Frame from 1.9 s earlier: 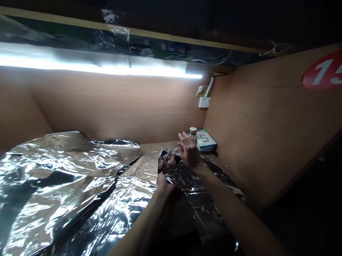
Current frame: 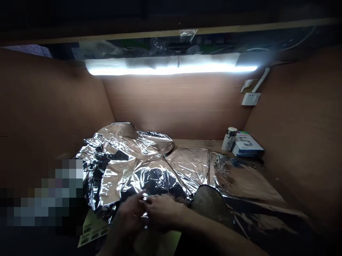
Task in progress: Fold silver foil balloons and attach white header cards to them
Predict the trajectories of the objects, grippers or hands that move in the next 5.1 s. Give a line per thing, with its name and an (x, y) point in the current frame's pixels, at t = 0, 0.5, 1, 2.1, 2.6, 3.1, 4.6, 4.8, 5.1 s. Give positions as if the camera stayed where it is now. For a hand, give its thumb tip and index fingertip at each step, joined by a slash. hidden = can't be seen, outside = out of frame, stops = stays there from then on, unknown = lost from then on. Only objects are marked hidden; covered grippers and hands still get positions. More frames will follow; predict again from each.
silver foil balloon: (142, 178) (141, 179) (172, 190) (155, 177) (214, 195) (234, 214) (245, 206) (244, 199) (247, 198)
left hand: (139, 203)/(140, 191) (142, 202)/(129, 184) (212, 232)/(218, 223) unknown
right hand: (151, 212)/(149, 204) (150, 147)/(153, 150) (241, 177)/(238, 177) (159, 141)/(160, 141) (240, 158)/(248, 161) (265, 188)/(264, 177) unknown

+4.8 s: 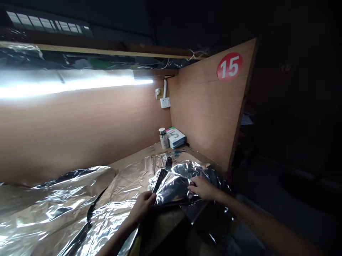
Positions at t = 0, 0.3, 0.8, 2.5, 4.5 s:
silver foil balloon: (182, 185) (183, 182) (176, 185) (166, 226) outside
left hand: (158, 194)/(156, 201) (155, 197)/(155, 190) (155, 198)/(156, 200) (158, 234)/(163, 228) unknown
right hand: (190, 188)/(192, 191) (179, 205)/(171, 194) (193, 188)/(191, 190) (168, 223)/(161, 219) outside

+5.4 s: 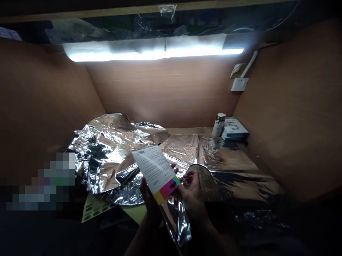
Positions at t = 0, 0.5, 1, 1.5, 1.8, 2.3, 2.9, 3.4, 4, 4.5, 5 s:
silver foil balloon: (177, 217) (175, 199) hidden hidden hidden hidden hidden hidden hidden hidden hidden
white header card package with rainbow strip: (156, 173) (170, 170) (182, 172) (184, 178) (185, 180) (185, 178) (185, 178) (184, 177) (189, 163) (188, 158) (188, 158)
yellow-green sticker backing sheet: (136, 213) (136, 213) (136, 213) (136, 213) (136, 213) (136, 213) (136, 213) (136, 213) (136, 213) (154, 206) (155, 204)
left hand: (144, 176)/(165, 164) (160, 168)/(181, 169) (174, 166)/(183, 163) (188, 207)/(189, 188) (181, 201)/(181, 203) (181, 192)/(179, 198) (182, 191)/(179, 199) (180, 189)/(185, 186) (181, 174)/(186, 170) (182, 170)/(186, 165) (181, 167)/(186, 163)
right hand: (176, 179)/(185, 176) (180, 194)/(174, 185) (171, 206)/(178, 191) (195, 215)/(189, 198) (193, 199)/(194, 201) (192, 192)/(193, 191) (193, 190)/(194, 189) (191, 208)/(187, 193) (177, 203)/(170, 196) (182, 188)/(174, 186) (177, 205)/(170, 194)

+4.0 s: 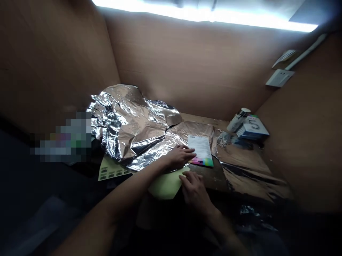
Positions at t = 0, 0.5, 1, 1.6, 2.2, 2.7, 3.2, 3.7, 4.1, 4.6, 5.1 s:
white header card package with rainbow strip: (200, 151) (200, 146) (200, 146) (200, 147) (200, 147) (200, 147) (198, 146) (200, 147) (207, 151) (272, 131) (259, 121)
yellow-green sticker backing sheet: (167, 185) (168, 182) (168, 180) (183, 179) (197, 166) stops
left hand: (192, 159)/(197, 156) (193, 155)/(197, 152) (193, 153)/(197, 150) (166, 180)/(173, 176) (167, 184)/(173, 177) (167, 184)/(172, 177) (167, 186)/(172, 175) (172, 178)/(175, 172) (196, 154)/(201, 152) (204, 173)/(209, 168) (246, 211)/(254, 200)
right hand: (186, 184)/(179, 176) (191, 172)/(183, 168) (185, 185)/(180, 175) (201, 182)/(192, 174) (198, 177)/(190, 177) (191, 173)/(191, 175) (204, 149)/(204, 151) (207, 151)/(212, 153) (220, 148)/(216, 152) (278, 130)/(271, 134) (267, 120)/(264, 120)

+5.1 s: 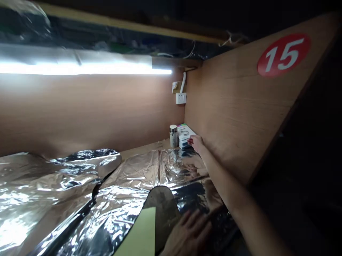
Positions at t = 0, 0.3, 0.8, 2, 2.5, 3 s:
silver foil balloon: (115, 196) (168, 184) (175, 191) (157, 180) (136, 187) (113, 195)
left hand: (209, 251)/(210, 223) (193, 205)/(197, 202) (201, 194)/(192, 210) (199, 191)/(193, 181) unknown
right hand: (187, 133)/(186, 133) (227, 172)/(225, 176) (258, 250)/(234, 188) (206, 181)/(199, 174) (182, 150)/(179, 144) (155, 167)/(156, 164)

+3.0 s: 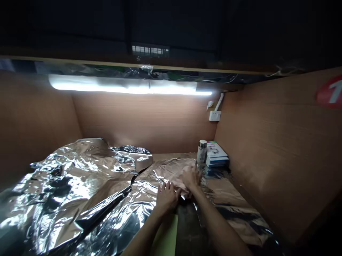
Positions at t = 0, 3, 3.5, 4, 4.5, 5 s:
silver foil balloon: (139, 188) (161, 213) (167, 214) (173, 214) (165, 238) (163, 235)
left hand: (178, 189)/(174, 181) (149, 217)/(150, 199) unknown
right hand: (181, 174)/(182, 172) (215, 201)/(213, 197) unknown

